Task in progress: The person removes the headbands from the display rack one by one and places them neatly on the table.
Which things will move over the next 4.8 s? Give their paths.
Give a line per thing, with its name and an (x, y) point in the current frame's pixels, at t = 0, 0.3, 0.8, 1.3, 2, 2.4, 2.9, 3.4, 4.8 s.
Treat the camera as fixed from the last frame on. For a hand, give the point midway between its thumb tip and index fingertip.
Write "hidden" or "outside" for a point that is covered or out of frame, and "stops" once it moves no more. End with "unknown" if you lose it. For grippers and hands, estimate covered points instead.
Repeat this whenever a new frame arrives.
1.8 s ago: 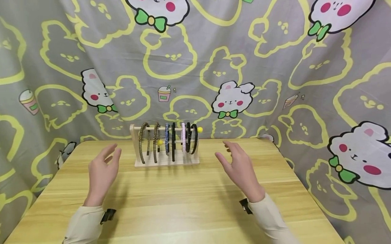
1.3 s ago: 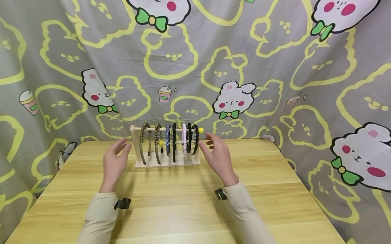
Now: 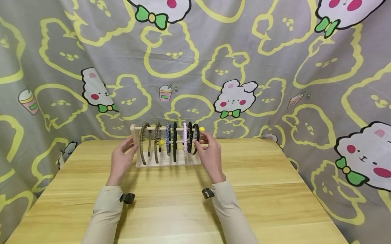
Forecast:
thin black toothed headband: (196, 138) (196, 138) (196, 138) (198, 135) (202, 131) (208, 129) (222, 128) (223, 137) (216, 152)
right hand: (197, 137) (196, 138) (197, 138) (202, 135) (209, 132) (219, 130) (236, 131) (237, 140) (229, 156)

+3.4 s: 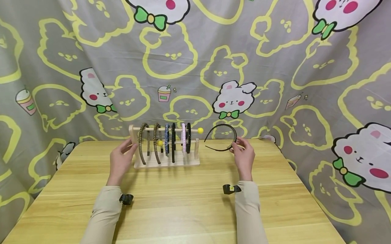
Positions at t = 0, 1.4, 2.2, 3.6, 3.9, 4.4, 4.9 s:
thin black toothed headband: (221, 138) (214, 153) stops
right hand: (236, 140) (227, 156) (227, 159) (210, 138) (200, 140) (190, 145) (188, 145)

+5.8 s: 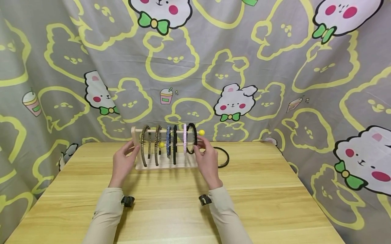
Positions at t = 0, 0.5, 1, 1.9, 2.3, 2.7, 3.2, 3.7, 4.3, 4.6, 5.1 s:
black wavy toothed headband: (192, 138) (195, 135) (200, 134) (211, 132) (220, 130) (237, 133) (251, 143) (248, 151) (246, 155) (245, 156) (245, 157)
right hand: (195, 142) (202, 138) (209, 135) (223, 133) (235, 133) (254, 138) (268, 147) (266, 154) (264, 158) (263, 160) (262, 163)

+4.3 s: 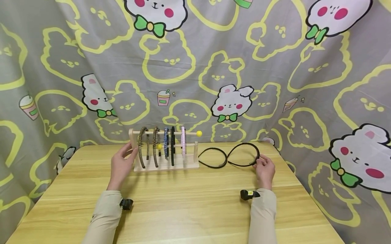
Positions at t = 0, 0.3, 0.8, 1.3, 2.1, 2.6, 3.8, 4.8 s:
right hand: (261, 158) (261, 160) (260, 162) (256, 163) (255, 160) (241, 143) (185, 146) (188, 148)

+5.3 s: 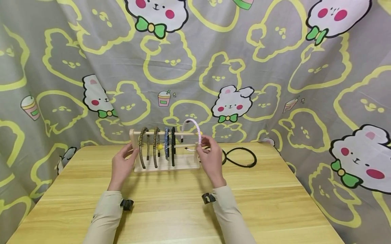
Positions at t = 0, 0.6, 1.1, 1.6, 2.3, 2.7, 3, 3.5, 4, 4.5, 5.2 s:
pale pink headband: (192, 134) (204, 130) (226, 128) (263, 133) (273, 146) (273, 154) (273, 157) stops
right hand: (199, 142) (216, 137) (240, 136) (276, 143) (288, 157) (289, 164) (288, 167) (287, 166) (282, 153) (255, 131) (181, 141)

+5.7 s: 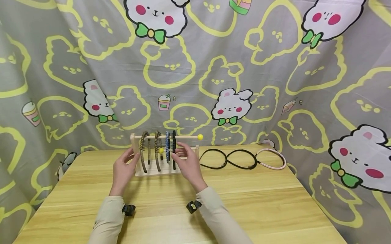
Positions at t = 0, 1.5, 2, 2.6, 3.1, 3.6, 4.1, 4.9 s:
wide black toothed headband: (174, 149) (176, 141) (186, 138) (200, 141) (222, 144) (260, 154) (280, 170) (285, 184)
right hand: (173, 148) (180, 140) (193, 139) (211, 144) (236, 149) (279, 163) (297, 181) (302, 195)

